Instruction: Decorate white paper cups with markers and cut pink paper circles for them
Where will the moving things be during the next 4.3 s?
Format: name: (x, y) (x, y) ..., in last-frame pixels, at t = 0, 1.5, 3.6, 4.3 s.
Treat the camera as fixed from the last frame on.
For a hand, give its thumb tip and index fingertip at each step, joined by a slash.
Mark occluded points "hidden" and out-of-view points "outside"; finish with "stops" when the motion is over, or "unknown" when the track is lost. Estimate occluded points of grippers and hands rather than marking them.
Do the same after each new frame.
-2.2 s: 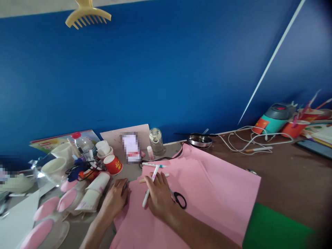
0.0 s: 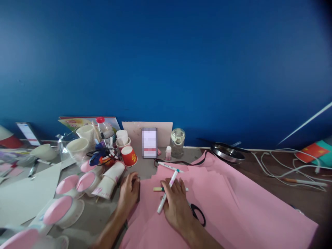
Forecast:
white marker: (167, 192) (167, 192) (144, 165) (147, 164)
white marker with beige cap: (168, 189) (168, 189) (147, 172) (154, 173)
right hand: (168, 199)/(160, 185) (170, 198)/(159, 184) (149, 168)/(150, 162) (155, 241)/(154, 212)

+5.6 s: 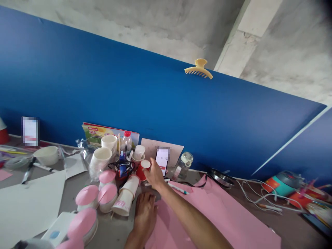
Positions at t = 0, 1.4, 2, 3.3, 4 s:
red paper cup: (144, 169) (168, 223) (168, 230) (174, 219) (186, 228)
left hand: (152, 206)/(157, 199) (161, 201)/(161, 198) (158, 211)/(164, 209) (158, 213)/(161, 196) (160, 222)/(163, 199)
right hand: (145, 169)/(149, 158) (171, 236)/(175, 203) outside/(172, 215) (180, 229)/(179, 208) (190, 242)/(186, 225)

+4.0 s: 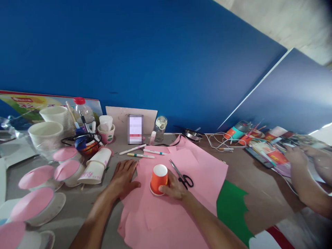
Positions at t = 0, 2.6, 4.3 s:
red paper cup: (159, 179) (165, 171) (156, 170)
pink paper sheet: (161, 197) (175, 187) (156, 193)
left hand: (136, 181)/(138, 163) (151, 175)/(144, 180) (140, 184)/(144, 176)
right hand: (158, 188)/(158, 177) (164, 177)/(164, 170) (154, 179)/(154, 166)

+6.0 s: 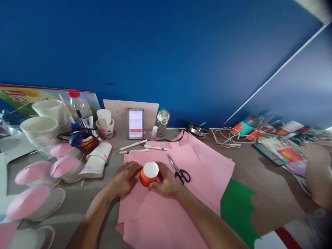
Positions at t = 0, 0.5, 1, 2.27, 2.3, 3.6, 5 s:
left hand: (135, 178)/(142, 169) (134, 178)/(143, 169) (134, 178)/(143, 169) (129, 165)/(134, 163) (128, 164)/(133, 163) (146, 172)/(146, 155) (148, 182)/(153, 164)
right hand: (147, 186)/(149, 168) (148, 186)/(150, 168) (147, 187)/(149, 168) (149, 186)/(150, 169) (149, 186)/(150, 169) (149, 186)/(149, 169) (165, 159)/(161, 157)

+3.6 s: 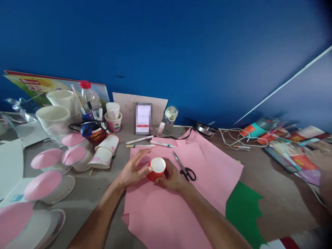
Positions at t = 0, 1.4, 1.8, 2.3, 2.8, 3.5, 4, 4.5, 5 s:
white marker with teal band: (162, 144) (162, 144) (159, 141) (159, 138) (158, 144) (159, 144) (149, 154) (145, 153) (126, 145)
small white marker cap: hidden hidden hidden hidden hidden hidden hidden (160, 154) (166, 149)
left hand: (152, 167)/(153, 150) (154, 177)/(159, 159) (153, 178)/(159, 159) (153, 178)/(159, 159) (153, 178)/(158, 157) (156, 175)/(151, 150) (144, 158)/(143, 149) (137, 152)/(138, 150) (121, 144)/(119, 150)
right hand: (154, 180)/(155, 164) (171, 155)/(167, 154) (166, 147)/(163, 144) (167, 145)/(161, 141) (164, 152)/(161, 150) (167, 152)/(163, 148) (161, 156)/(156, 153) (163, 151)/(161, 157) (167, 150)/(168, 151)

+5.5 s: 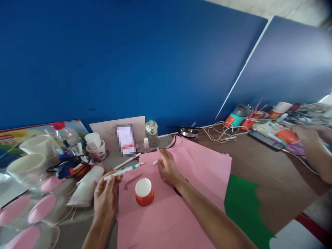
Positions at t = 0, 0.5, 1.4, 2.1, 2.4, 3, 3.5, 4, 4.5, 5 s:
red paper cup: (144, 192) (144, 192) (146, 188) (144, 191) (143, 191) (140, 195) stops
white marker with teal band: (122, 172) (128, 175) (162, 173) (155, 187) (154, 188) (152, 189) stops
left hand: (113, 175)/(114, 173) (123, 180)/(123, 174) (148, 200)/(145, 174) (131, 186)/(131, 175) (135, 192)/(137, 177) (134, 196)/(138, 178) stops
right hand: (159, 159)/(156, 148) (148, 170)/(138, 164) (151, 172)/(148, 168) (144, 203)/(142, 179) (143, 202)/(141, 180) (144, 202)/(141, 180) (143, 204)/(140, 182) stops

